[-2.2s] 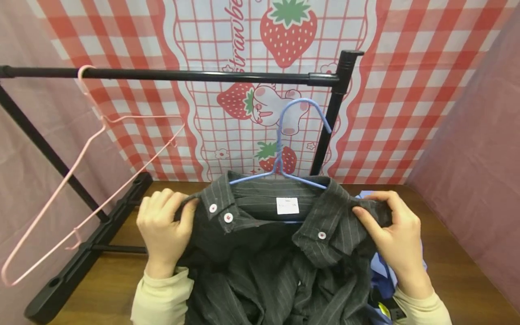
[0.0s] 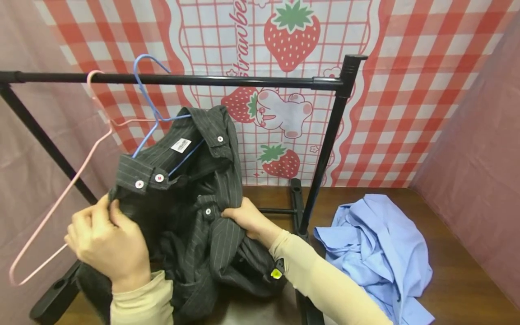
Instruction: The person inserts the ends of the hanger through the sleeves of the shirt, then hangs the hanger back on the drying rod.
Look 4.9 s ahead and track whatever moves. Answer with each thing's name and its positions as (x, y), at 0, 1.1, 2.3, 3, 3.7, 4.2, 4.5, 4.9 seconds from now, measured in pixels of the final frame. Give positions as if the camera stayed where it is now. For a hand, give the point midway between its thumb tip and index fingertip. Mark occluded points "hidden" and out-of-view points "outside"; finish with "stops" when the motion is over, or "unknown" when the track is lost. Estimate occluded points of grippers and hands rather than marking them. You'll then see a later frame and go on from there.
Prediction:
left hand: (117, 194) (112, 195) (113, 190) (111, 190) (243, 200) (324, 224) (344, 241) (348, 252)
right hand: (228, 211) (237, 210) (244, 201) (256, 205) (314, 215) (371, 208) (375, 214) (383, 221)

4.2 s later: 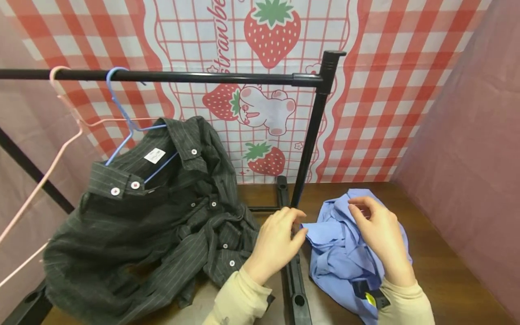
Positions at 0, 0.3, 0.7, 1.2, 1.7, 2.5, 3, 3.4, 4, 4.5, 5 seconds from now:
light blue shirt: (353, 248) (353, 248) (353, 248) (353, 248) (358, 252) (350, 249) (356, 251) (362, 253) (331, 275) (329, 272) (301, 263)
left hand: (308, 221) (328, 237) (333, 248) (333, 250) (332, 259) (336, 247) (353, 243) (341, 259) (302, 228) (283, 236) (269, 229)
right hand: (353, 204) (358, 209) (366, 216) (366, 223) (366, 229) (373, 220) (378, 207) (375, 209) (330, 242) (338, 210) (321, 212)

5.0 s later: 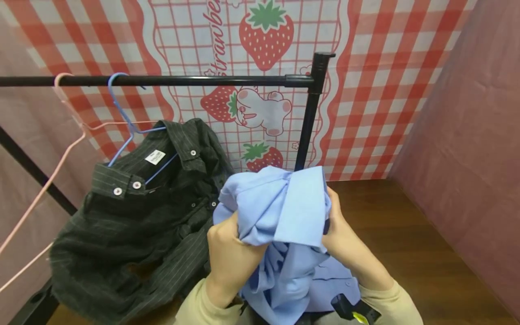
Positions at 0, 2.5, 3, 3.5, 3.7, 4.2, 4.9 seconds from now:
light blue shirt: (283, 239) (278, 252) (278, 258) (285, 270) (285, 267) (284, 261) (281, 259)
left hand: (266, 224) (210, 241) (231, 217) (258, 231) (263, 231) (257, 218) (258, 205)
right hand: (316, 208) (355, 191) (331, 200) (323, 207) (330, 205) (337, 198) (319, 200)

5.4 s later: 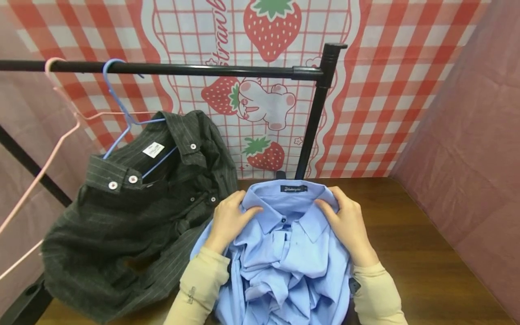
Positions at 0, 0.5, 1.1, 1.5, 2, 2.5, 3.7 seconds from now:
left hand: (260, 206) (258, 201) (257, 193) (257, 191) (244, 188) (127, 187) unknown

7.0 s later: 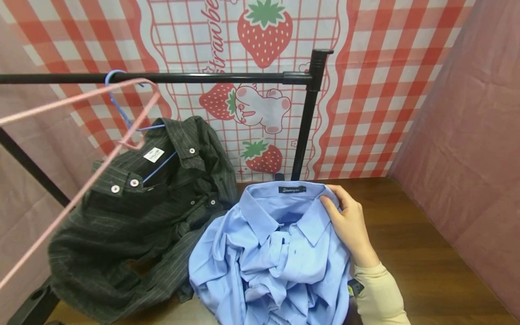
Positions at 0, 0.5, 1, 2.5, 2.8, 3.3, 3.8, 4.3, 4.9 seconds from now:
light blue shirt: (275, 259) (275, 259) (275, 258) (278, 258) (279, 258) (279, 258) (283, 258) (286, 260) (290, 259)
pink hanger: hidden hidden (196, 237) (267, 229) (263, 204) (273, 166) (298, 117) (305, 122) (325, 173)
right hand: (327, 192) (326, 192) (326, 192) (324, 193) (325, 194) (322, 194) (322, 197) (324, 197) (346, 193)

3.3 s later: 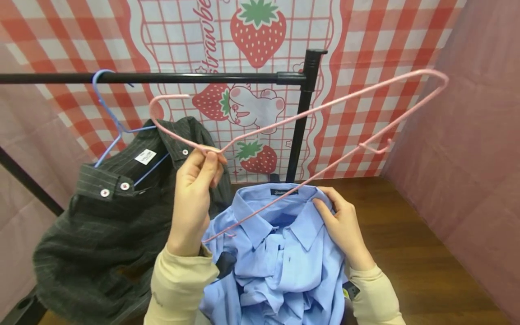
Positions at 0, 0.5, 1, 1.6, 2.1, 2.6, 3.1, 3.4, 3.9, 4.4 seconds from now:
light blue shirt: (275, 260) (279, 260) (282, 262) (286, 261) (286, 260) (288, 256) (291, 256) (285, 252) (268, 254) (265, 255)
pink hanger: (268, 167) (293, 118) (300, 122) (321, 174) (312, 191) (305, 186) (308, 195) (296, 181) (278, 170) (265, 174)
left hand: (224, 156) (229, 129) (243, 132) (263, 165) (255, 182) (263, 179) (268, 182) (263, 175) (250, 174) (236, 182)
right hand: (317, 194) (317, 198) (320, 198) (341, 193) (363, 189) (369, 188) (358, 188) (351, 184) (297, 211) (293, 221)

